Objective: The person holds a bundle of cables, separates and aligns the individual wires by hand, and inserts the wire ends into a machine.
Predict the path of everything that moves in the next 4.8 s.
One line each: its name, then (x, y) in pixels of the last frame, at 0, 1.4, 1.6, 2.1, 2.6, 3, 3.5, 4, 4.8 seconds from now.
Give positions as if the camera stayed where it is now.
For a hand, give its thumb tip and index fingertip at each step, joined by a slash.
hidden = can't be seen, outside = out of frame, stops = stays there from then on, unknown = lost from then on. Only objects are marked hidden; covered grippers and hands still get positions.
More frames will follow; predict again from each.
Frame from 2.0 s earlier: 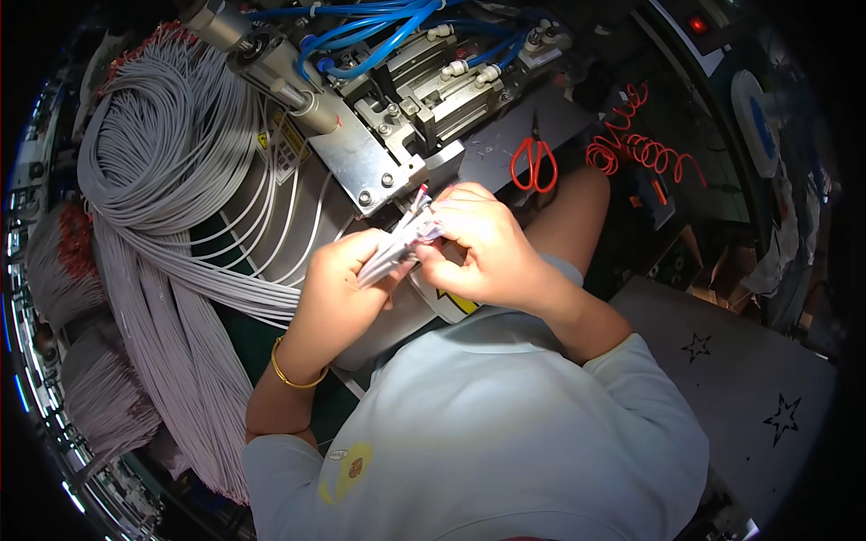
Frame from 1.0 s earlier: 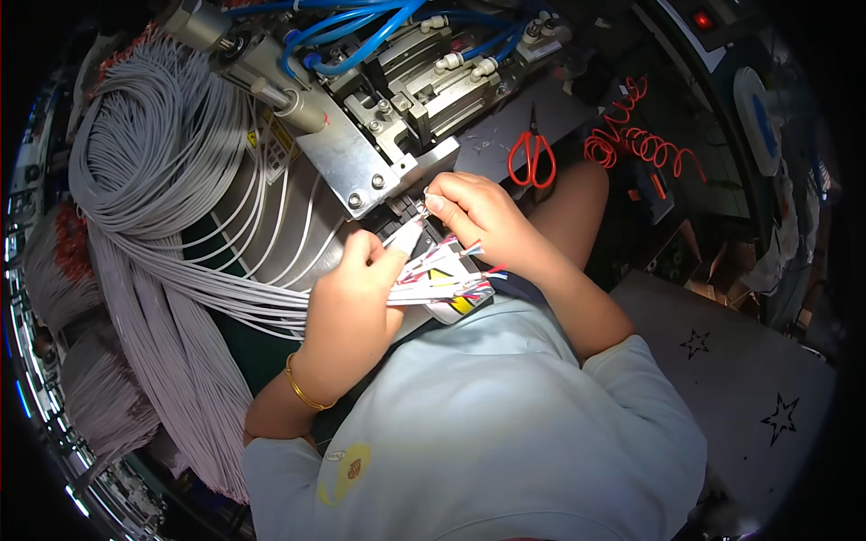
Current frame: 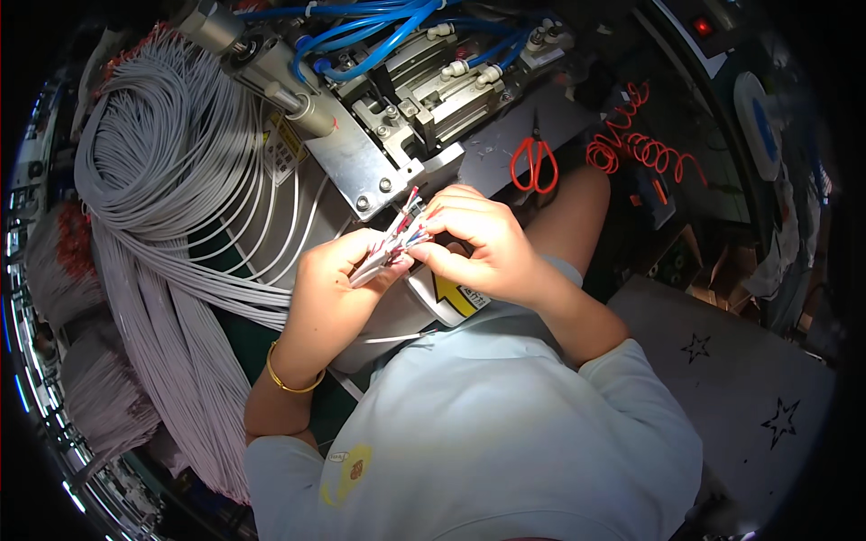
bundle of grey cables with colored wire ends: (377, 261) (379, 261) (379, 261) (373, 262) (382, 260) (385, 252) (417, 288) stops
left hand: (408, 256)/(402, 255) (400, 269)/(398, 265) (400, 263)/(399, 258) (396, 263)/(395, 261) (397, 271)/(396, 258) (375, 266)/(378, 240) (401, 287)/(406, 257) stops
right hand: (419, 252)/(421, 236) (427, 254)/(424, 244) (429, 240)/(426, 229) (422, 252)/(420, 246) (425, 235)/(426, 230) (430, 206)/(438, 207) (430, 202)/(435, 200) (429, 202)/(433, 200) (422, 206)/(430, 198)

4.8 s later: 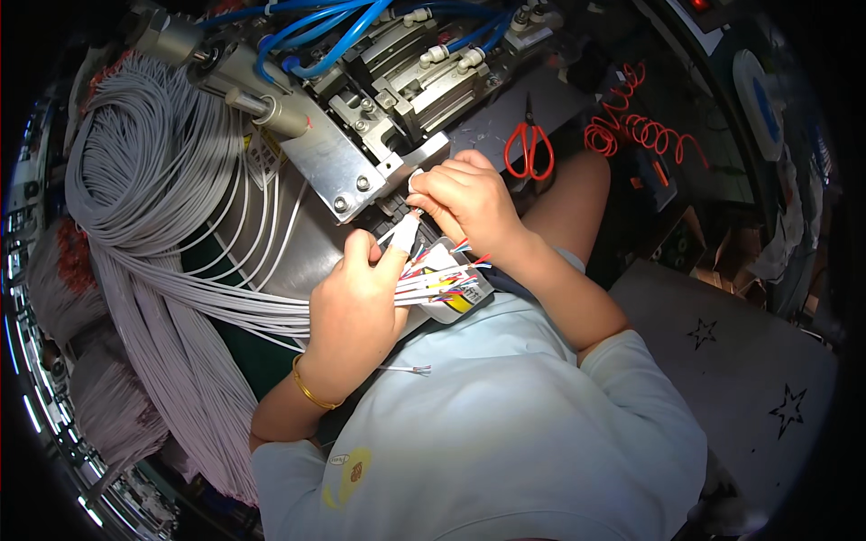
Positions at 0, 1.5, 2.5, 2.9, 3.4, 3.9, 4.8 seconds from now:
bundle of grey cables with colored wire ends: (409, 288) (408, 290) (366, 266) (369, 263) (361, 265) (370, 248) (409, 291)
left hand: (393, 290)/(400, 252) (403, 288)/(401, 255) (398, 266)/(389, 256) (394, 260)/(377, 253) (391, 266)/(384, 266) (371, 257)/(366, 239) (399, 285)/(402, 254)
right hand: (411, 200)/(418, 192) (438, 211)/(440, 202) (404, 254)/(406, 237) (403, 263)/(404, 245) (411, 244)/(414, 239) (422, 197)/(432, 199) (424, 202)/(432, 201)

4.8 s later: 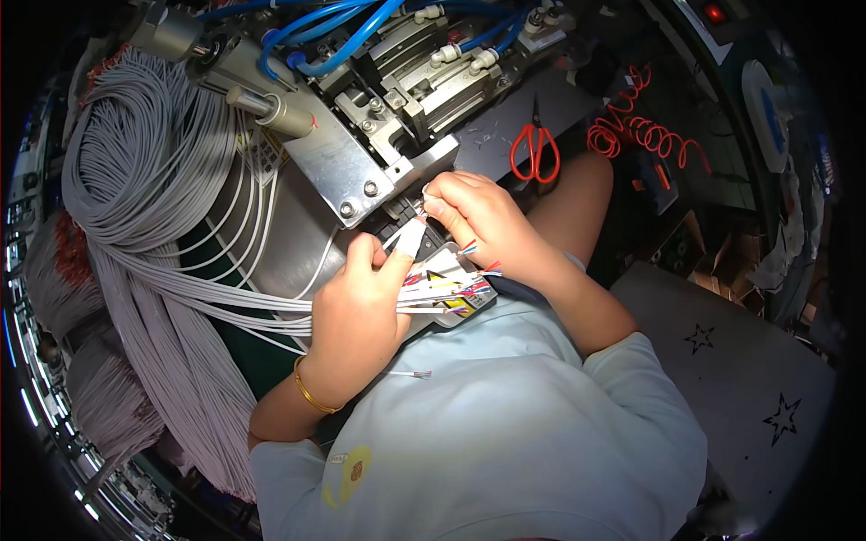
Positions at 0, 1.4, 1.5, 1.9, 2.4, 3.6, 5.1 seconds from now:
bundle of grey cables with colored wire ends: (411, 295) (403, 288) (383, 277) (358, 266) (350, 255) (369, 266) (359, 266)
left hand: (402, 289)/(405, 257) (407, 283)/(402, 259) (396, 280)/(388, 259) (389, 279)/(380, 259) (393, 267)/(386, 264) stops
right hand: (429, 206)/(436, 204) (429, 210)/(436, 208) (431, 207)/(442, 203) (401, 257)/(405, 247) (410, 260)/(412, 249) (410, 261)/(408, 253) (404, 246)/(410, 245)

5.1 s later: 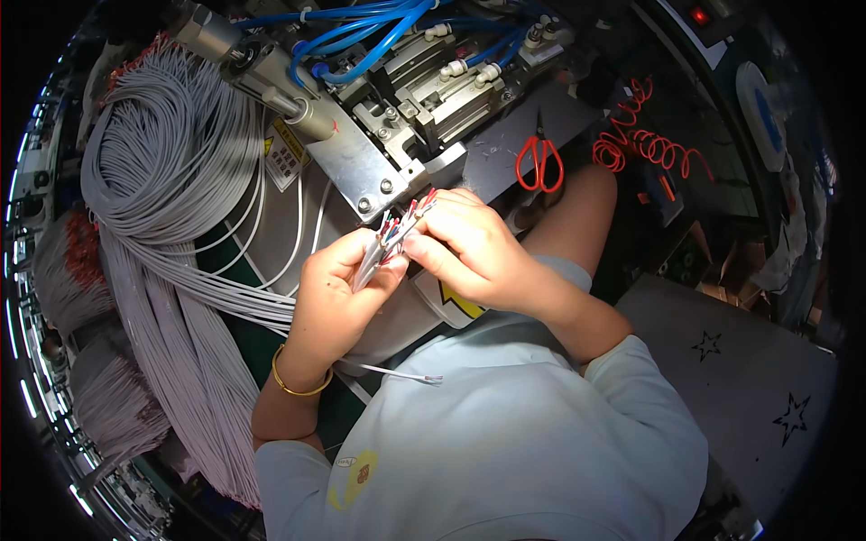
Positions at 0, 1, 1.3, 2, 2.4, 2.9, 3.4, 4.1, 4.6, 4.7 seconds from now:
bundle of grey cables with colored wire ends: (372, 262) (398, 275) (419, 295) (408, 287) (383, 270) (390, 256) (421, 292) (423, 293) (387, 258) (385, 262)
left hand: (401, 262)/(398, 263) (377, 276)/(383, 249) (411, 289)/(419, 250) (412, 275)/(418, 237) (408, 277)/(405, 261) (392, 257)/(387, 245) (412, 285)/(418, 257) (416, 285)/(419, 251) (405, 275)/(406, 261) (407, 267)/(407, 256)
right hand: (415, 244)/(421, 243) (436, 208)/(446, 212) (437, 211)/(444, 210) (438, 210)/(442, 205) (428, 239)/(429, 235) (438, 205)/(444, 207) (435, 206)/(440, 206) (439, 206)/(442, 203) (435, 214)/(441, 205) (430, 234)/(434, 221)

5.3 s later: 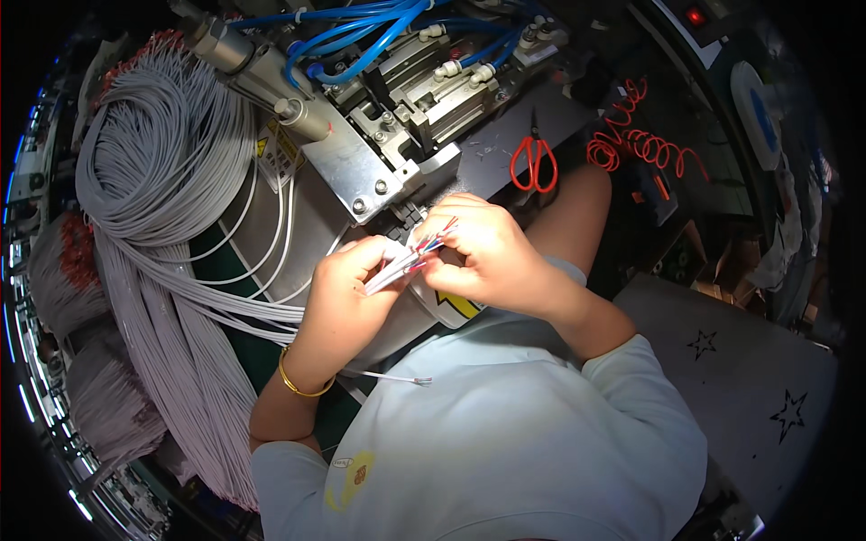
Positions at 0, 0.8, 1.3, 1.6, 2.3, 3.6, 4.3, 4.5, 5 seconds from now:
bundle of grey cables with colored wire ends: (390, 272) (383, 258) (416, 293) (416, 292) (416, 286) (370, 256) (374, 264) (377, 265) (389, 256)
left hand: (407, 267)/(405, 260) (383, 259)/(380, 240) (418, 274)/(414, 266) (420, 273)/(413, 265) (419, 269)/(413, 258) (397, 267)/(403, 262) (399, 270)/(396, 272) (400, 270)/(394, 267) (385, 264)/(380, 249)
right hand: (422, 257)/(425, 249) (432, 206)/(443, 210) (431, 206)/(442, 211) (433, 205)/(441, 213) (435, 212)/(439, 210) (411, 260)/(408, 246) (416, 263)/(426, 257) (412, 241)/(418, 243) (430, 204)/(443, 209)

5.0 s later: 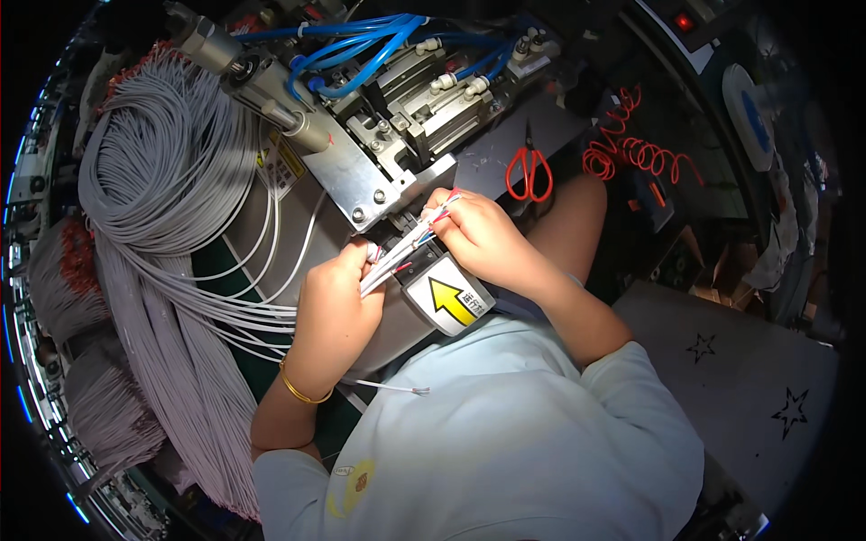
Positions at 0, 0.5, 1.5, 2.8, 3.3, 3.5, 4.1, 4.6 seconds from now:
bundle of grey cables with colored wire ends: (387, 265) (415, 285) (375, 260) (384, 270) (383, 262) (394, 268) (417, 294) (411, 284)
left hand: (383, 273)/(378, 259) (409, 293)/(404, 273) (392, 270)/(388, 255) (390, 284)/(393, 274) (375, 273)/(378, 259) (373, 282)/(382, 261) (410, 288)/(413, 255) (418, 273)/(408, 261)
right hand: (427, 214)/(440, 219) (424, 214)/(433, 212) (427, 233)/(437, 224) (423, 263)/(425, 252) (438, 216)/(439, 214) (431, 220)/(434, 219) (427, 219)/(431, 213) (431, 222)/(441, 220)

